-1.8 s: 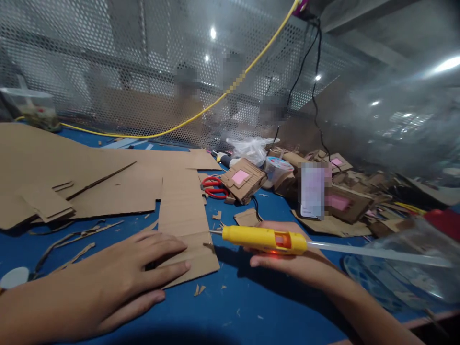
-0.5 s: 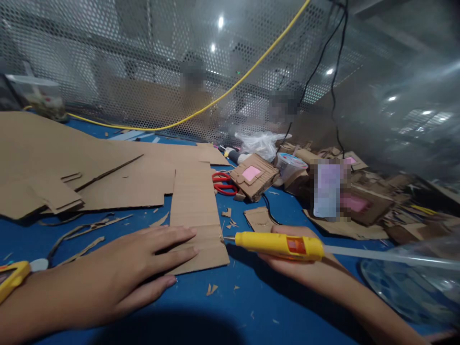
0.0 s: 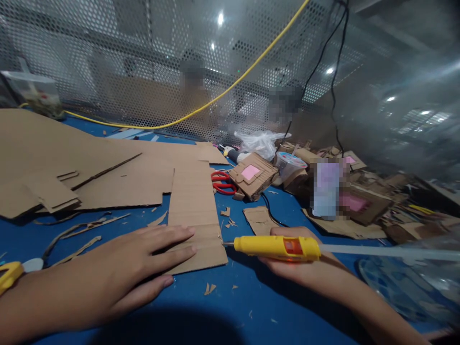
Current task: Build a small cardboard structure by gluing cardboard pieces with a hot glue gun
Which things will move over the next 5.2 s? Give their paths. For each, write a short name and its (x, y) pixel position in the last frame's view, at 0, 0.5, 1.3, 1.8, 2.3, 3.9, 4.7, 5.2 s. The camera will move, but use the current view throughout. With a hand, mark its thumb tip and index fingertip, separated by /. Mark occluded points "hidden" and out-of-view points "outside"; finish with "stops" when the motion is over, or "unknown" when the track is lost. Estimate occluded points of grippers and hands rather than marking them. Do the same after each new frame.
yellow hot glue gun: (278, 247) (281, 250) (283, 248) (280, 249) hidden (283, 256) (272, 231) (265, 227)
right hand: (261, 259)/(270, 263) (262, 262)/(279, 266) stops

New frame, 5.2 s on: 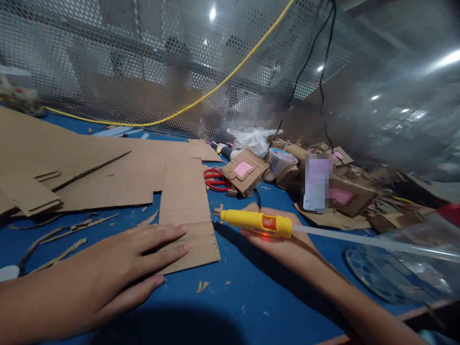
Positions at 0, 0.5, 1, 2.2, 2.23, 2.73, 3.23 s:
yellow hot glue gun: (257, 222) (255, 221) (253, 223) (258, 225) (258, 227) (255, 231) (258, 230)
right hand: (242, 230)/(251, 232) (239, 226)/(248, 230) (239, 230)/(247, 234) (245, 235)/(252, 240) (245, 236)/(253, 241) (244, 237)/(259, 247) (247, 237)/(258, 248)

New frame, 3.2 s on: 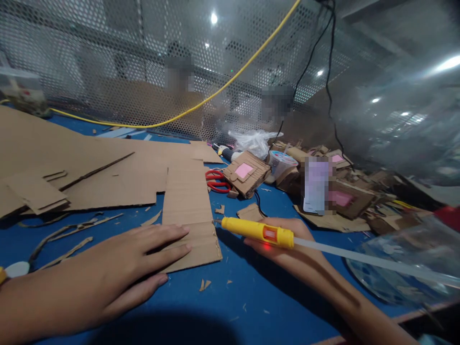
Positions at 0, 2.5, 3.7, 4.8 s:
yellow hot glue gun: (259, 231) (264, 240) (274, 244) (275, 251)
right hand: (248, 237)/(259, 248) (250, 245)/(266, 253) (256, 250)/(278, 258) (264, 256)/(285, 261)

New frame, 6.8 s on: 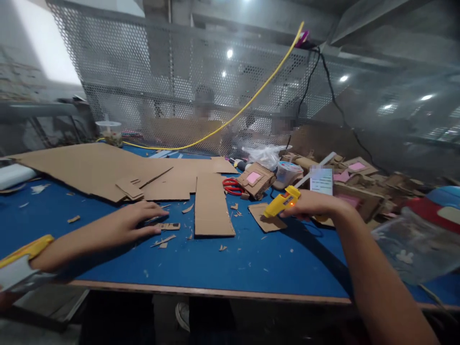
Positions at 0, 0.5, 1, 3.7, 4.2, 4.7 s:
yellow hot glue gun: (282, 202) (283, 206) (283, 206) (284, 207) (306, 203) (278, 203)
narrow cardboard strip: (129, 189) (122, 192) hidden (232, 220) (232, 221) (228, 220)
left hand: (160, 224)/(168, 214) (139, 184)/(135, 192) unknown
right hand: (279, 218)/(288, 216) (281, 220)/(289, 220) (280, 221)/(287, 222) (285, 221)/(281, 216) (302, 225)/(294, 220) unknown

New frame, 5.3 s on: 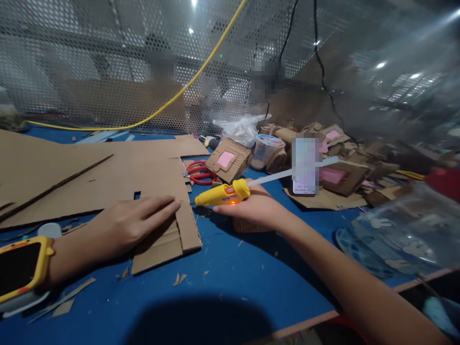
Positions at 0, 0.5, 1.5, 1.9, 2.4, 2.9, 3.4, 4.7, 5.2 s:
left hand: (157, 217)/(185, 205) (160, 219)/(190, 203) (154, 221)/(181, 205) (156, 218)/(182, 205) (153, 216)/(180, 206) (150, 215)/(182, 203) (153, 216)/(185, 202) (170, 214)/(185, 207) (174, 214)/(185, 207)

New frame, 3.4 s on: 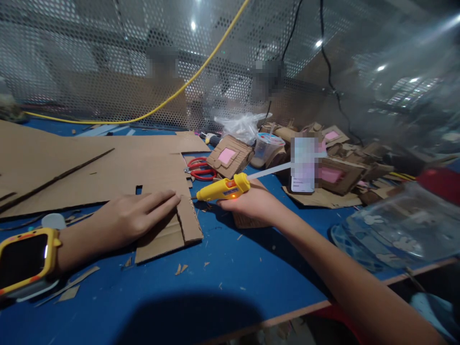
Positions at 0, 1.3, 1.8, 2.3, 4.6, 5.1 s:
yellow hot glue gun: (224, 189) hidden hidden (245, 151) hidden hidden
small squarish cardboard scrap: (249, 221) (249, 221) (249, 221) (230, 198) stops
left hand: (156, 210)/(188, 197) (173, 208)/(187, 201) (177, 208)/(187, 201) (164, 211)/(178, 202) (163, 211)/(186, 199) (160, 208)/(178, 201)

